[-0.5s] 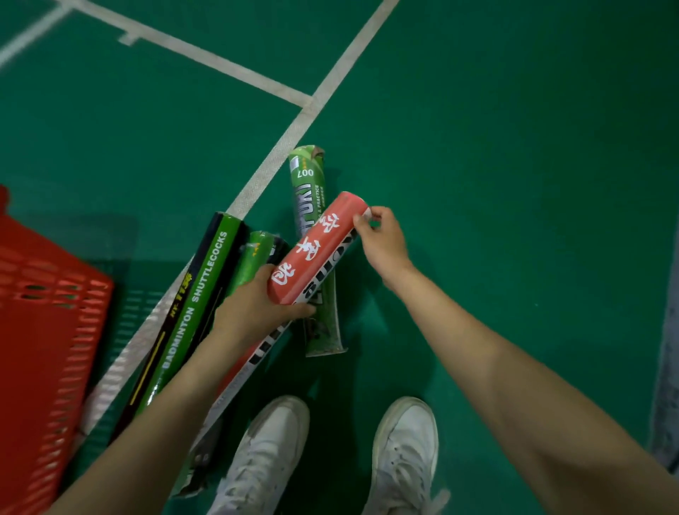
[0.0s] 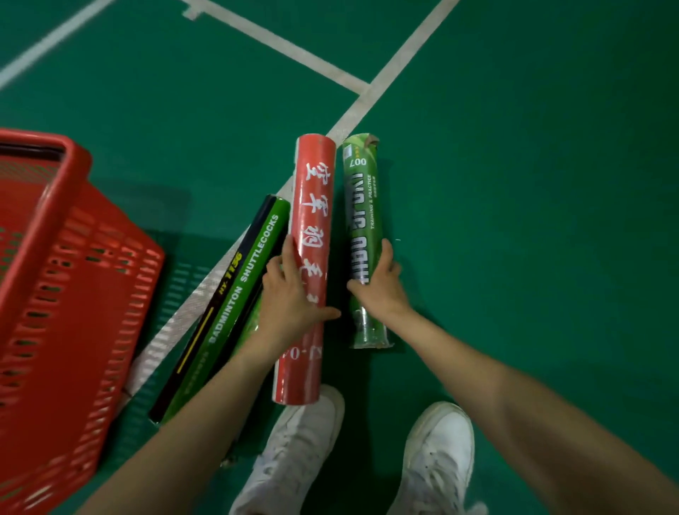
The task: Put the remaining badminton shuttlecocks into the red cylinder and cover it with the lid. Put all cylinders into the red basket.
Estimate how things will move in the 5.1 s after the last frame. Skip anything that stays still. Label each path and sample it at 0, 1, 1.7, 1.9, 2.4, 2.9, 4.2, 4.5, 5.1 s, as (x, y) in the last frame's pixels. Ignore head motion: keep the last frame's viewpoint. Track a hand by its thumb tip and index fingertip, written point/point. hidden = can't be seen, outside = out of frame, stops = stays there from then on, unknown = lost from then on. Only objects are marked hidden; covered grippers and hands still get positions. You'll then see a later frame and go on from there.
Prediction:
red shuttlecock tube: (307, 268) (245, 219) outside outside outside outside outside stops
light green shuttlecock tube: (365, 240) (333, 163) outside outside outside outside (42, 370) outside outside
left hand: (341, 307)/(286, 235) (271, 277)/(208, 205) outside outside outside outside outside outside (192, 357)/(174, 317)
right hand: (349, 282)/(387, 237) (319, 226)/(360, 167) outside outside outside outside outside (3, 315)/outside (272, 314)/(291, 291)

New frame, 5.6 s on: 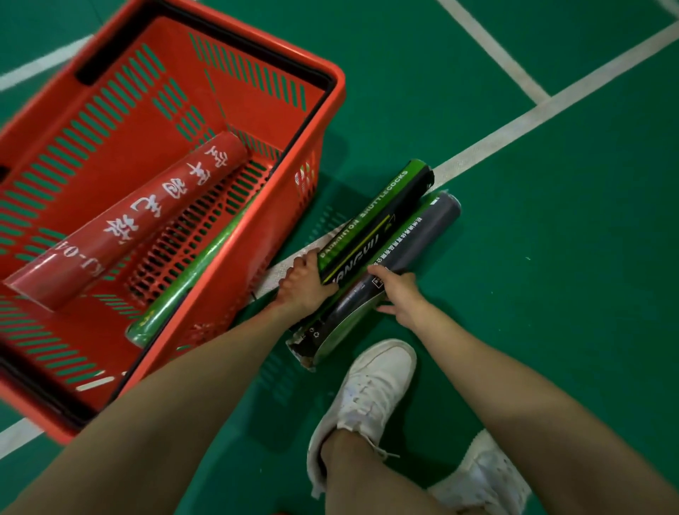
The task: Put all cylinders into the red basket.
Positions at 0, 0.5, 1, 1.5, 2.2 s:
black and green Hangyu tube: (350, 247) (364, 155) (111, 154) (102, 195) (75, 186)
dark gray and green tube: (378, 278) (423, 199) (262, 100) (169, 160) (143, 214)
left hand: (338, 284)/(313, 249) (348, 223)/(299, 171) (112, 207)/(59, 181) (111, 217)/(69, 199) (114, 232)/(119, 220)
right hand: (368, 267)/(392, 275) (413, 183)/(429, 189) (238, 58)/(295, 91) (151, 130)/(223, 148) (147, 189)/(232, 194)

